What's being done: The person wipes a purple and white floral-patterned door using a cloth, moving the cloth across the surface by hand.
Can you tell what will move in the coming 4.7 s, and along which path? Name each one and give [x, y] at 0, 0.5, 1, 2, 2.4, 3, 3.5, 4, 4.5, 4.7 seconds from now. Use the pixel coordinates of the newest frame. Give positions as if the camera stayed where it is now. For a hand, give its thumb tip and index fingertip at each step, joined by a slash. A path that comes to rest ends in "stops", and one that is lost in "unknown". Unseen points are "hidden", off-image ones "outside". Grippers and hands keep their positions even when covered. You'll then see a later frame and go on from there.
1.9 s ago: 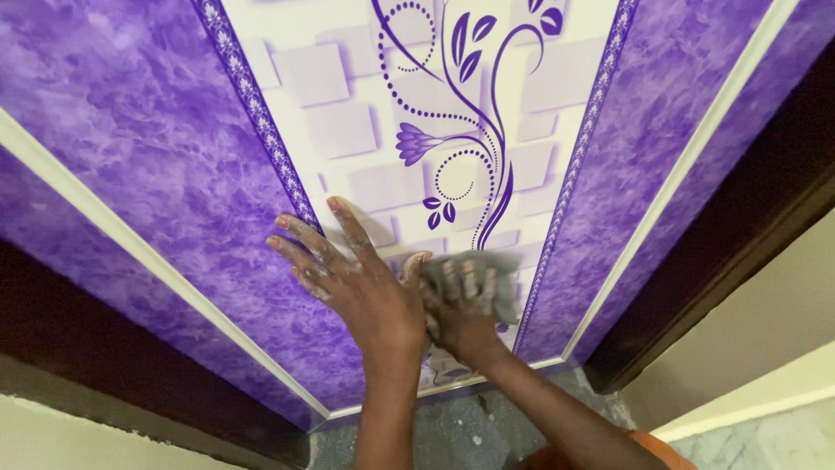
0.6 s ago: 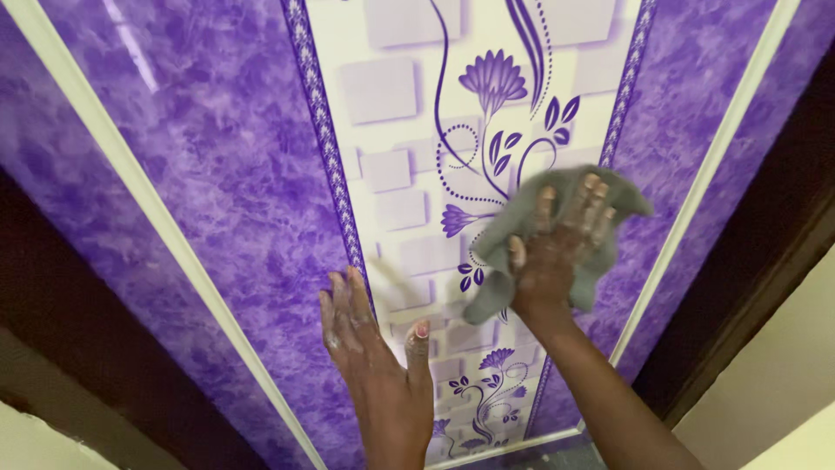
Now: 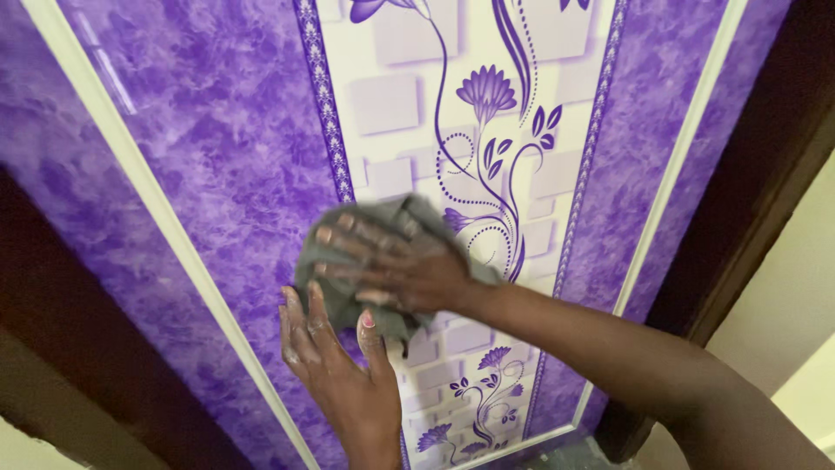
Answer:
gray cloth: [378, 261] [685, 119] [609, 284] [318, 394] [433, 247] [668, 141] [602, 318] [632, 135] [331, 133] [195, 132]
left hand: [371, 314]/[310, 286] [432, 316]/[365, 262] [435, 317]/[367, 270] [381, 314]/[301, 288] [462, 307]/[402, 261] [447, 304]/[395, 260] [445, 310]/[395, 263] [452, 305]/[396, 259] stops
right hand: [356, 303]/[321, 268] [637, 132]/[674, 77] [575, 285]/[609, 252] [359, 410]/[323, 382] [412, 299]/[384, 254] [629, 153]/[665, 99] [595, 318]/[603, 292] [579, 141]/[630, 95] unknown

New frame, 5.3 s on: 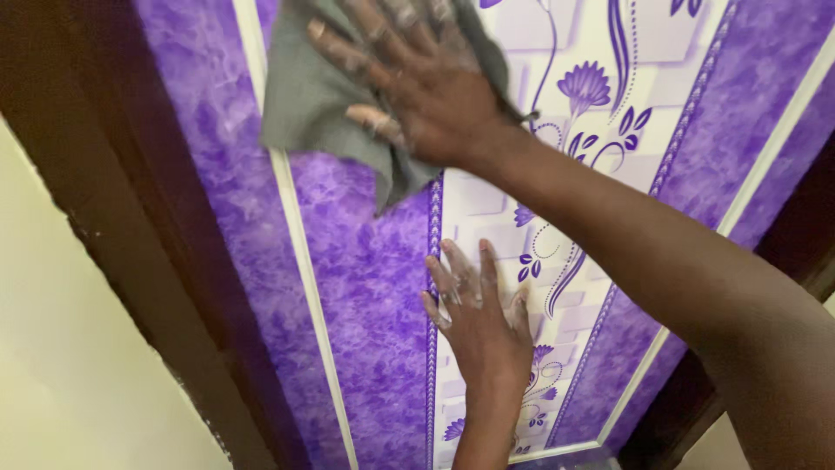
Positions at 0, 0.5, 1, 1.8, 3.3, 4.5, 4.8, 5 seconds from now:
gray cloth: [378, 85] [722, 76] [731, 233] [665, 343] [663, 341] [438, 99] [304, 134] [292, 226]
left hand: [523, 294]/[481, 244] [498, 289]/[471, 243] [490, 290]/[467, 241] [494, 286]/[468, 239] [492, 288]/[465, 243] [496, 291]/[468, 243] [496, 295]/[469, 247] [506, 290]/[462, 245]
right hand: [349, 131]/[325, 57] [695, 64]/[748, 7] [702, 229]/[744, 193] [642, 340]/[670, 315] [638, 338]/[674, 312] [401, 102]/[409, 31] [265, 152]/[260, 78] [261, 281]/[237, 221]

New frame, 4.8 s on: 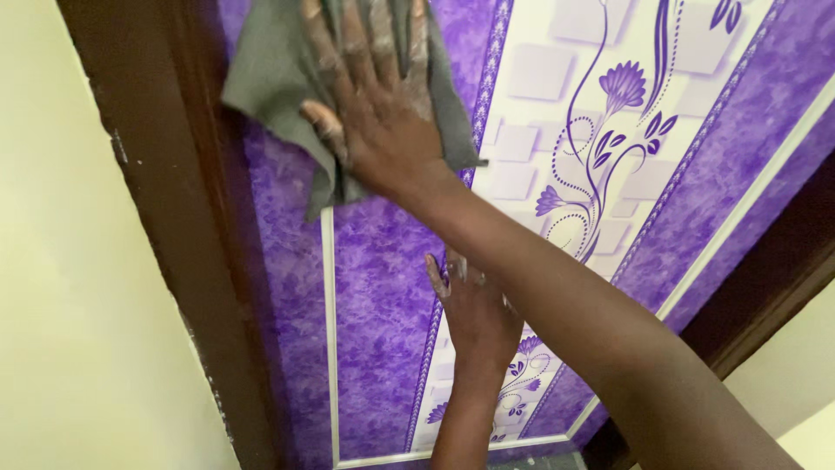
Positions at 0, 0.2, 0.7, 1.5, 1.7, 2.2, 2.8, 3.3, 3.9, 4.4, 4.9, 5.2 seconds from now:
gray cloth: [346, 91] [317, 188] [348, 138] [682, 32] [778, 53] [829, 88] [797, 169] [708, 278] [660, 321] [492, 276] [449, 255] [409, 274]
left hand: [516, 278]/[494, 227] [527, 273]/[489, 224] [516, 278]/[498, 229] [507, 271]/[491, 223] [507, 272]/[488, 225] [505, 275]/[481, 226] [503, 274]/[479, 226] [505, 272]/[479, 224] [511, 276]/[482, 226] [559, 307]/[520, 264] [440, 273]/[403, 246] [440, 256]/[394, 231]
right hand: [304, 105]/[308, 26] [282, 241]/[263, 177] [334, 208]/[286, 150] [651, 26]/outside [732, 34]/outside [789, 80]/outside [759, 164]/[815, 119] [679, 275]/[715, 244] [628, 324]/[653, 297] [477, 298]/[482, 254] [447, 285]/[445, 247] [520, 296]/[517, 264]

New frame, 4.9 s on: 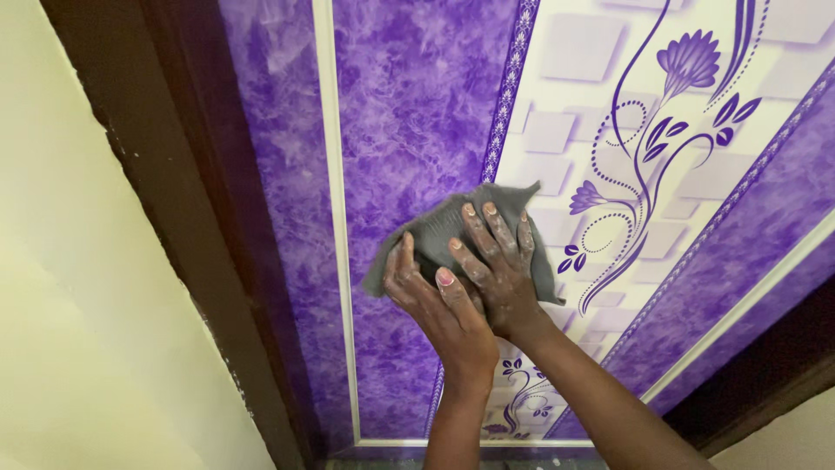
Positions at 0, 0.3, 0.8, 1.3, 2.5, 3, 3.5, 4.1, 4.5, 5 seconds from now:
gray cloth: [457, 248] [412, 266] [514, 75] [666, 210] [348, 181] [388, 243] [703, 127] [785, 190] [626, 225] [416, 274]
left hand: [444, 269]/[408, 236] [447, 250]/[399, 220] [602, 71]/outside [698, 231]/[725, 179] [380, 169]/[336, 129] [433, 229]/[402, 183] [751, 142]/[812, 58] [817, 222]/outside [674, 251]/[697, 197] [465, 252]/[428, 225]
right hand: [455, 279]/[454, 239] [535, 295]/[534, 262] [678, 257]/[757, 228] [704, 261]/[772, 234] [660, 256]/[741, 227] [671, 256]/[748, 233] [682, 254]/[769, 230] [810, 299]/[796, 283] [755, 296]/[754, 256] [693, 291]/[724, 245]

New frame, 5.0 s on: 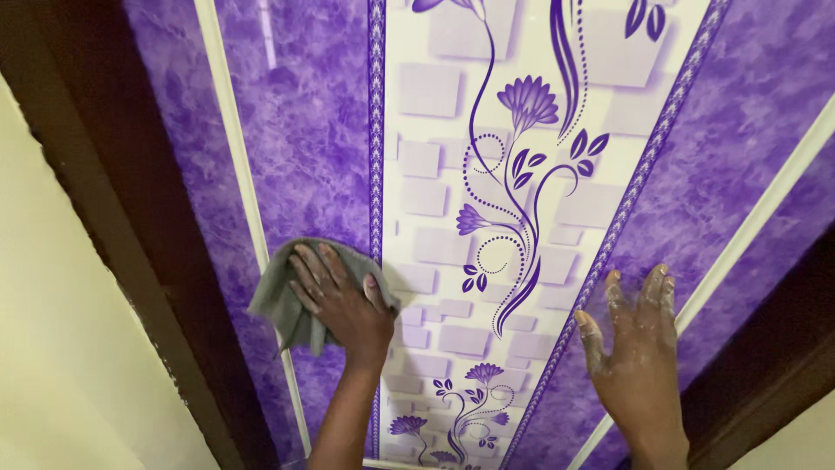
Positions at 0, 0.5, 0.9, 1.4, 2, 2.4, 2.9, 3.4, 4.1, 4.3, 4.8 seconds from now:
gray cloth: [316, 290] [475, 346] [498, 333] [267, 306] [346, 291] [523, 378] [451, 308] [293, 322] [435, 319] [460, 321] [458, 317]
left hand: [372, 272]/[327, 244] [514, 362]/[509, 324] [520, 355]/[521, 319] [299, 280]/[256, 255] [385, 284]/[347, 258] [553, 388]/[559, 351] [470, 313]/[448, 268] [316, 299]/[280, 295] [466, 315]/[434, 275] [496, 332]/[487, 284] [472, 326]/[480, 281]
right hand: [578, 316]/[611, 272] [581, 305]/[599, 269] [586, 311]/[605, 272] [578, 318]/[610, 271] [569, 316]/[609, 267] [568, 320]/[608, 270] [578, 323]/[617, 274] [583, 322]/[618, 281] [569, 354]/[585, 303] [470, 411]/[469, 390] [489, 369]/[490, 335]

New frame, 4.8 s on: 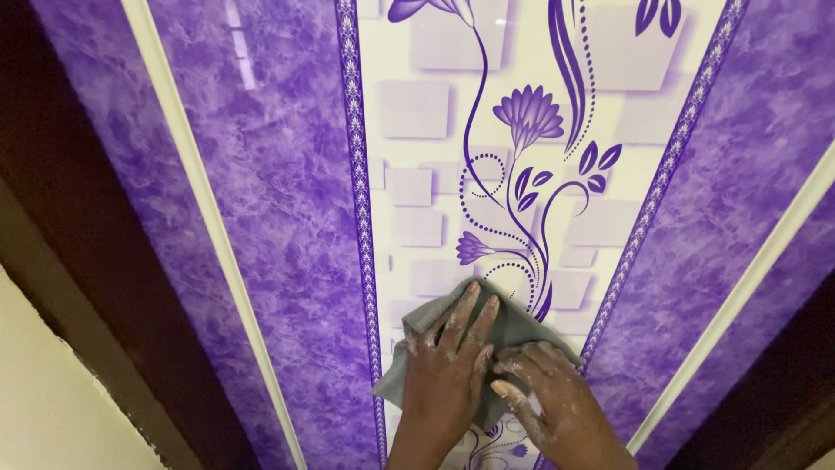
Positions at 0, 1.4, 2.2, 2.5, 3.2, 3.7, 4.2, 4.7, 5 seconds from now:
gray cloth: [470, 342] [483, 347] [497, 353] [495, 351] [493, 347] [497, 349] stops
left hand: [487, 352]/[493, 303] [491, 353]/[497, 347] [522, 379]/[528, 362] [525, 383]/[525, 363] [523, 385]/[524, 362] [517, 385]/[524, 362] [514, 388]/[526, 363] [533, 392]/[529, 362] [534, 386]/[533, 360]
right hand: [507, 398]/[506, 360] [505, 398]/[501, 350] [504, 387]/[493, 376] [505, 391]/[490, 370] [510, 394]/[494, 371] [509, 390]/[497, 376] stops

